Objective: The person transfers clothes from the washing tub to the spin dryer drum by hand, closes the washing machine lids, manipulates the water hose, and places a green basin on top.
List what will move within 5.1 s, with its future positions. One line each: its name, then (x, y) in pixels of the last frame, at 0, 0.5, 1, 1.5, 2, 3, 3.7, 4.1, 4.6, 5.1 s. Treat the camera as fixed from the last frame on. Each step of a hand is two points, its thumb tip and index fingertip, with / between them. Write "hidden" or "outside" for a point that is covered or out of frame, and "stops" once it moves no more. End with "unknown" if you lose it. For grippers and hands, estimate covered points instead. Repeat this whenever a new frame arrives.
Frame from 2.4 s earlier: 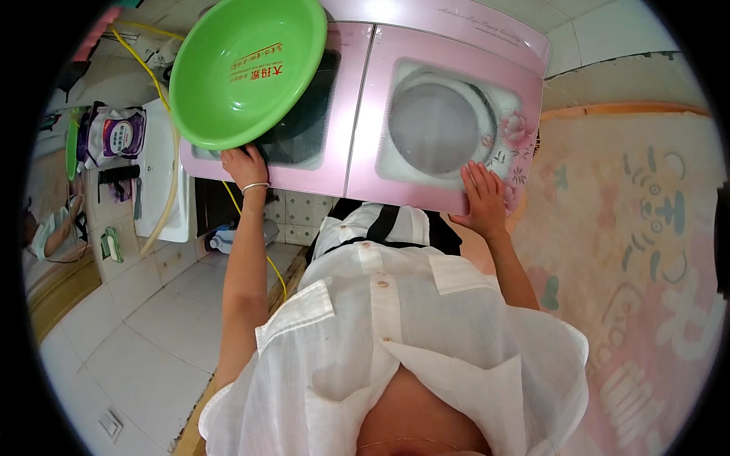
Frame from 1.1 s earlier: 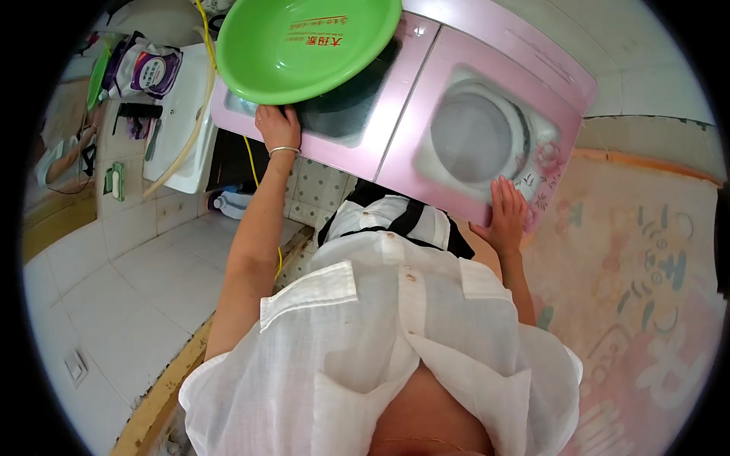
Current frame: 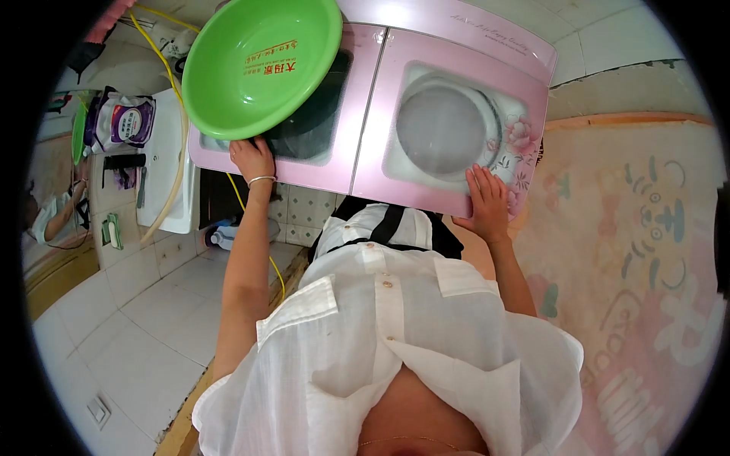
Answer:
green plastic basin: (261, 63) (261, 63) (254, 58) (227, 56) (246, 46) stops
beige water hose: (184, 146) (184, 146) (184, 146) (184, 146) (184, 146) (173, 176) (194, 212) (243, 194) (217, 195) (204, 198)
left hand: (258, 134)/(243, 131) (245, 137)/(238, 135) (220, 122)/(223, 118) (193, 109)/(195, 103) (176, 140)/(184, 135) (133, 243)/(139, 239) (110, 262)/(115, 258) (130, 173)/(138, 179) (142, 175)/(150, 179) (136, 174)/(146, 177)
right hand: (459, 210)/(471, 172) (457, 213)/(469, 171) (456, 212)/(467, 173) (454, 212)/(463, 171) (446, 212)/(459, 173) (179, 179)/(190, 171) (217, 171)/(221, 153) (311, 184)/(313, 181) (147, 194)/(149, 191) (126, 171)/(132, 159)

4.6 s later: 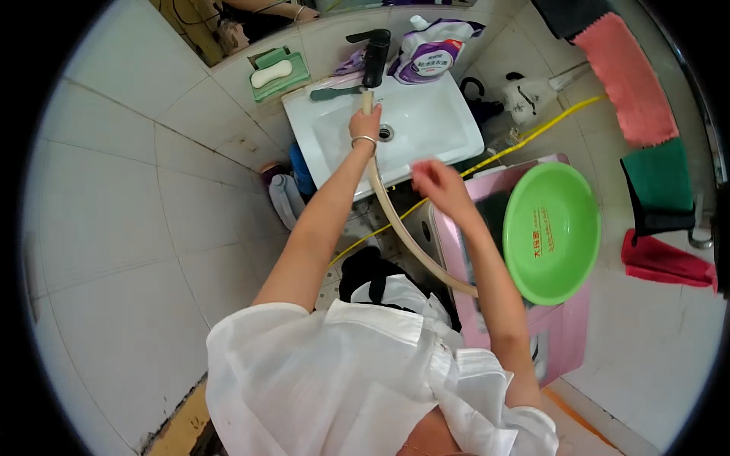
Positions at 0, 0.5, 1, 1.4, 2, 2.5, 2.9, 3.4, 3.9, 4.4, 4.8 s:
beige water hose: (396, 223) (391, 214) (386, 199) (393, 202) (387, 197) (391, 206) (415, 239) (403, 228) (405, 229) (410, 236) (431, 245)
pink spin dryer lid: (541, 351) (541, 351) (541, 351) (541, 351) (541, 351) (541, 351) (541, 351) (536, 359) (590, 381) (609, 356) (609, 356)
left hand: (380, 105)/(373, 117) (380, 96)/(373, 109) (382, 90)/(379, 103) (375, 90)/(370, 95) (376, 89)/(371, 90) (373, 71)/(375, 97) (376, 65)/(381, 83) (367, 59)/(379, 75) stops
right hand: (416, 176)/(414, 171) (364, 65)/(380, 70) (362, 72)/(380, 72) (361, 72)/(376, 75) (358, 67)/(376, 71) (446, 163)/(443, 159) (508, 347)/(528, 344) (494, 374)/(518, 363) (585, 394)/(597, 391) (583, 332)/(586, 334) (521, 283)/(536, 283)

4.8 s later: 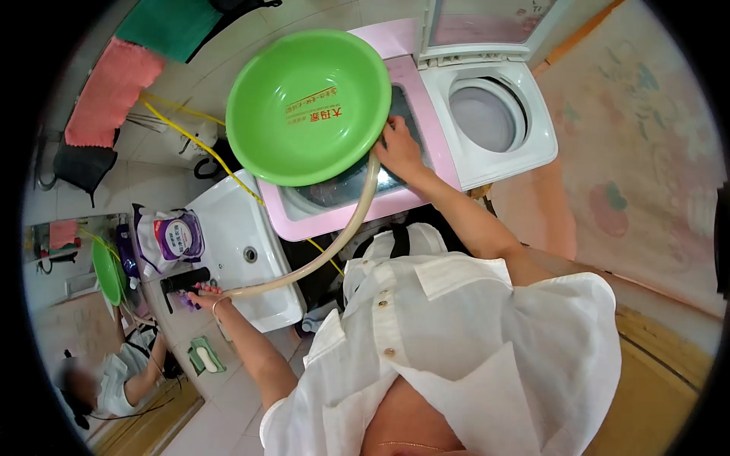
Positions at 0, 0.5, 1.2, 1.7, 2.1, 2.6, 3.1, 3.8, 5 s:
beige water hose: (325, 256) (352, 231) (334, 242) (327, 252) (319, 252) (355, 237) (373, 222) stops
left hand: (186, 294)/(198, 285) (187, 283)/(200, 275) (188, 285)/(197, 274) (192, 269)/(198, 272) (203, 260)/(196, 260) (185, 284)/(196, 277) stops
right hand: (373, 147)/(378, 124) (433, 161)/(444, 147) (452, 124)/(458, 111) (180, 304)/(172, 306) (175, 311)/(170, 312) (366, 121)/(352, 112) (460, 145)/(459, 133) (465, 145)/(461, 135) (458, 137)/(456, 126)

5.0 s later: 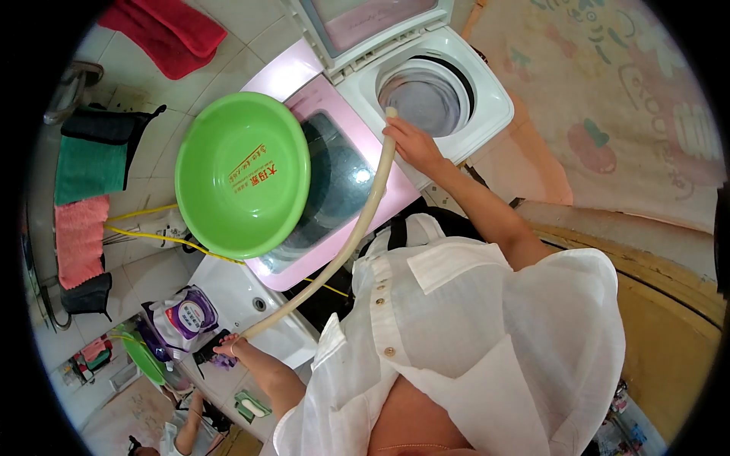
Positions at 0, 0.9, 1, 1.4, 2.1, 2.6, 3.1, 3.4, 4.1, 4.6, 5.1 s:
right hand: (394, 142)/(387, 132) (392, 126)/(396, 116) (388, 125)/(397, 116) (385, 106)/(389, 118) (389, 107)/(392, 113) (399, 103)/(400, 110) (411, 104)/(410, 108) (415, 104)/(413, 108) (430, 122)/(435, 127) (424, 131)/(432, 132) (415, 148)/(404, 137)

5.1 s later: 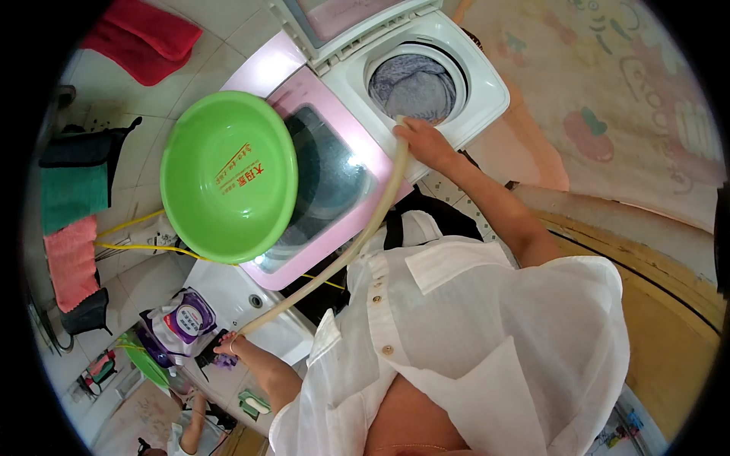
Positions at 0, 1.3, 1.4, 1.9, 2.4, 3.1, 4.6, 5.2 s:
beige water hose: (352, 251) (341, 247) (344, 247) (346, 248) (346, 248) (348, 243) (349, 257) (336, 248)
right hand: (407, 140)/(396, 129) (396, 123)/(390, 116) (407, 128)/(398, 117) (411, 136)/(418, 122) (421, 131)/(427, 122) (431, 114)/(427, 122) (387, 115)/(384, 124) (372, 93)/(373, 102)

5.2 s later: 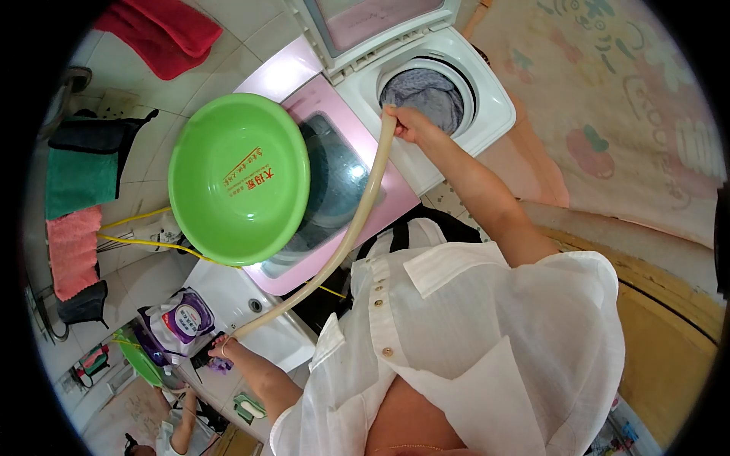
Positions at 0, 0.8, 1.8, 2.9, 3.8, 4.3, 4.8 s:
beige water hose: (341, 255) (333, 246) (348, 261) (348, 262) (362, 266) (366, 269) (366, 272)
right hand: (384, 105)/(384, 114) (414, 105)/(411, 112) (389, 121)/(392, 129) (400, 127)/(402, 129) (398, 136)/(387, 123) (405, 138)/(387, 125) (429, 131)/(413, 98)

